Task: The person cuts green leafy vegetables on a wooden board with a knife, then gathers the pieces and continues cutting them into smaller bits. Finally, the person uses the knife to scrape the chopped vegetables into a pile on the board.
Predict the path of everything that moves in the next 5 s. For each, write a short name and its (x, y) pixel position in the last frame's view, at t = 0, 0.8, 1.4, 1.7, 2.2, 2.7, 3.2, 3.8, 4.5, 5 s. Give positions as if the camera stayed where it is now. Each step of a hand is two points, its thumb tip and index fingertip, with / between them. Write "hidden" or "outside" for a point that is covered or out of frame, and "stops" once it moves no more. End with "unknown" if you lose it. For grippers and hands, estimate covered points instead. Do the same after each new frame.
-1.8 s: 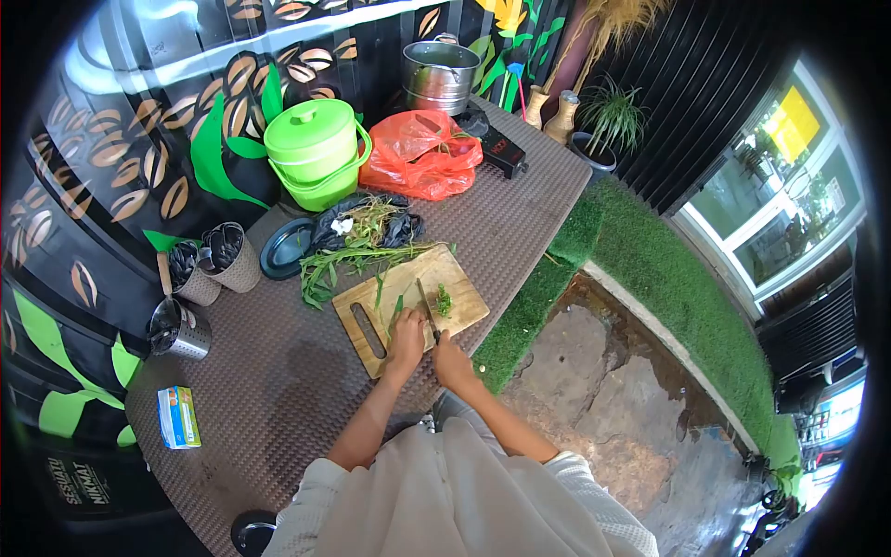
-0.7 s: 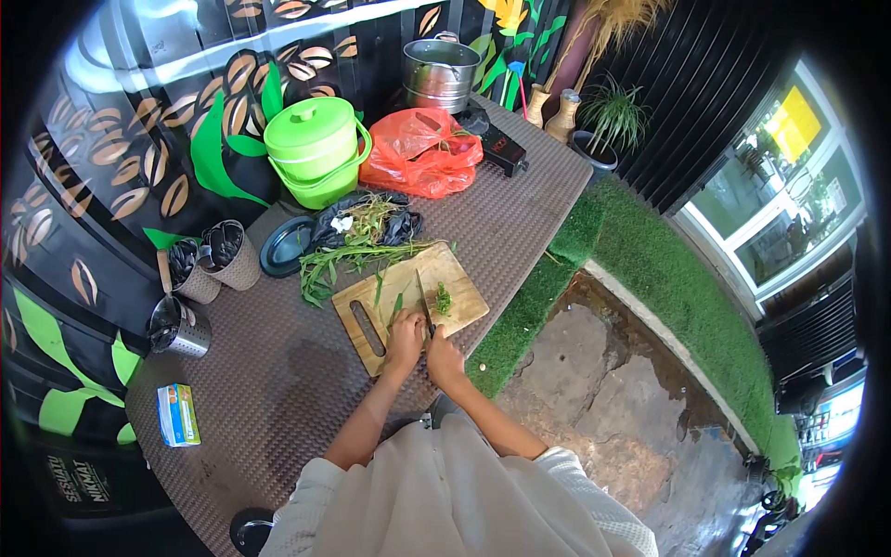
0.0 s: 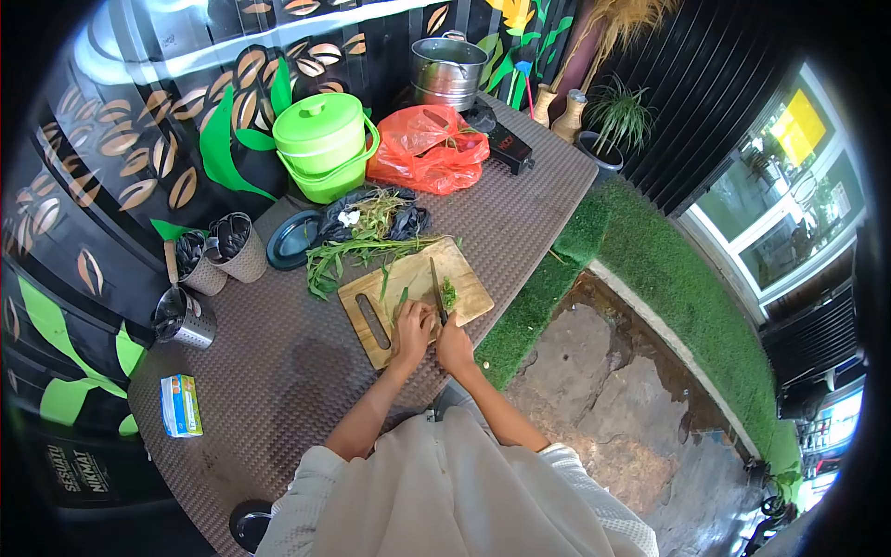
leafy green vegetable sprig: (404, 297) (424, 304) (430, 306) (428, 307) (428, 307) hidden hidden hidden hidden hidden

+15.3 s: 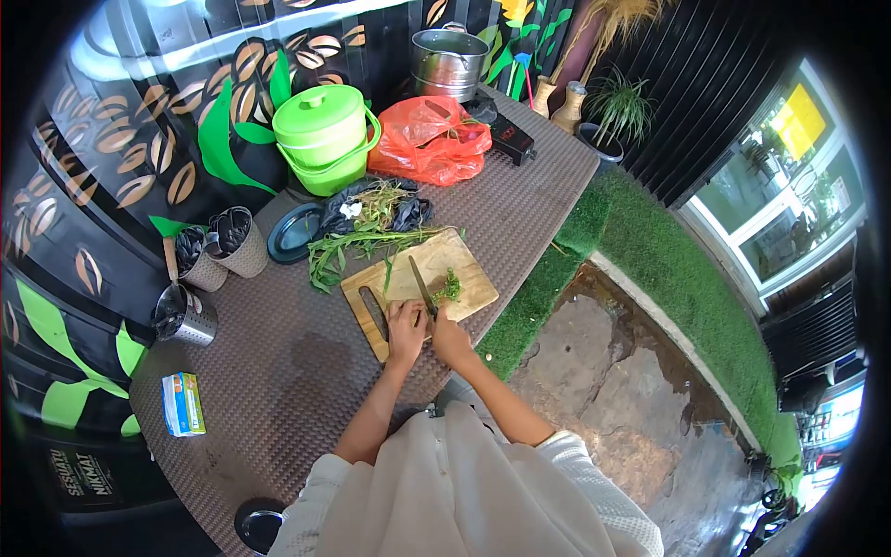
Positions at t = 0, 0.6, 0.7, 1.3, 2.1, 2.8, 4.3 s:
leafy green vegetable sprig: hidden hidden hidden hidden (386, 292) (421, 313) hidden
left hand: (423, 309)/(421, 299) (425, 311)/(417, 311) (423, 308)/(417, 308) (422, 309)/(421, 303) (395, 309)/(393, 302) (419, 313)/(418, 309) (426, 305)/(427, 301)

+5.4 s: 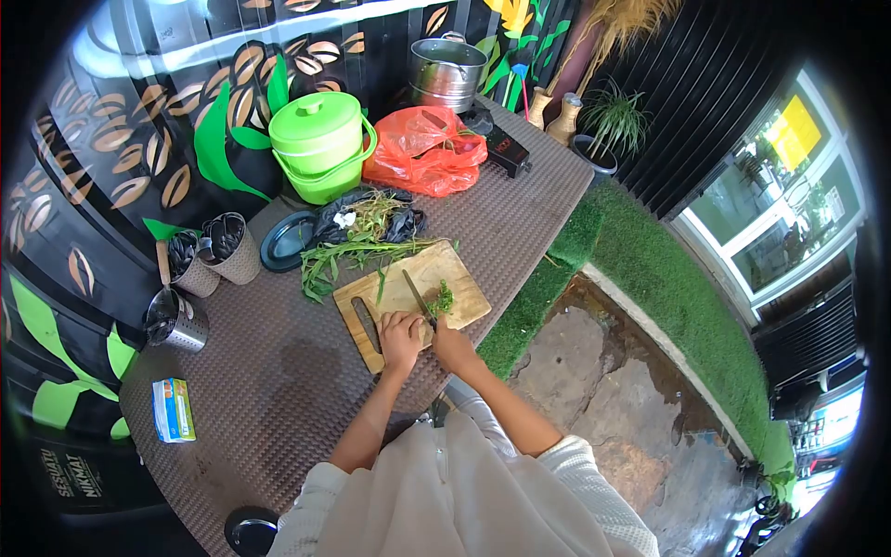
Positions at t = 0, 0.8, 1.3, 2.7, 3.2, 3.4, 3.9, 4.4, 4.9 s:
right hand: (439, 332)/(443, 322) (431, 335)/(438, 324) (432, 336)/(436, 325) (430, 338)/(436, 330) (427, 343)/(436, 331) (425, 330)/(432, 317) (421, 330)/(430, 316) (421, 340)/(430, 329) (422, 345)/(430, 334)

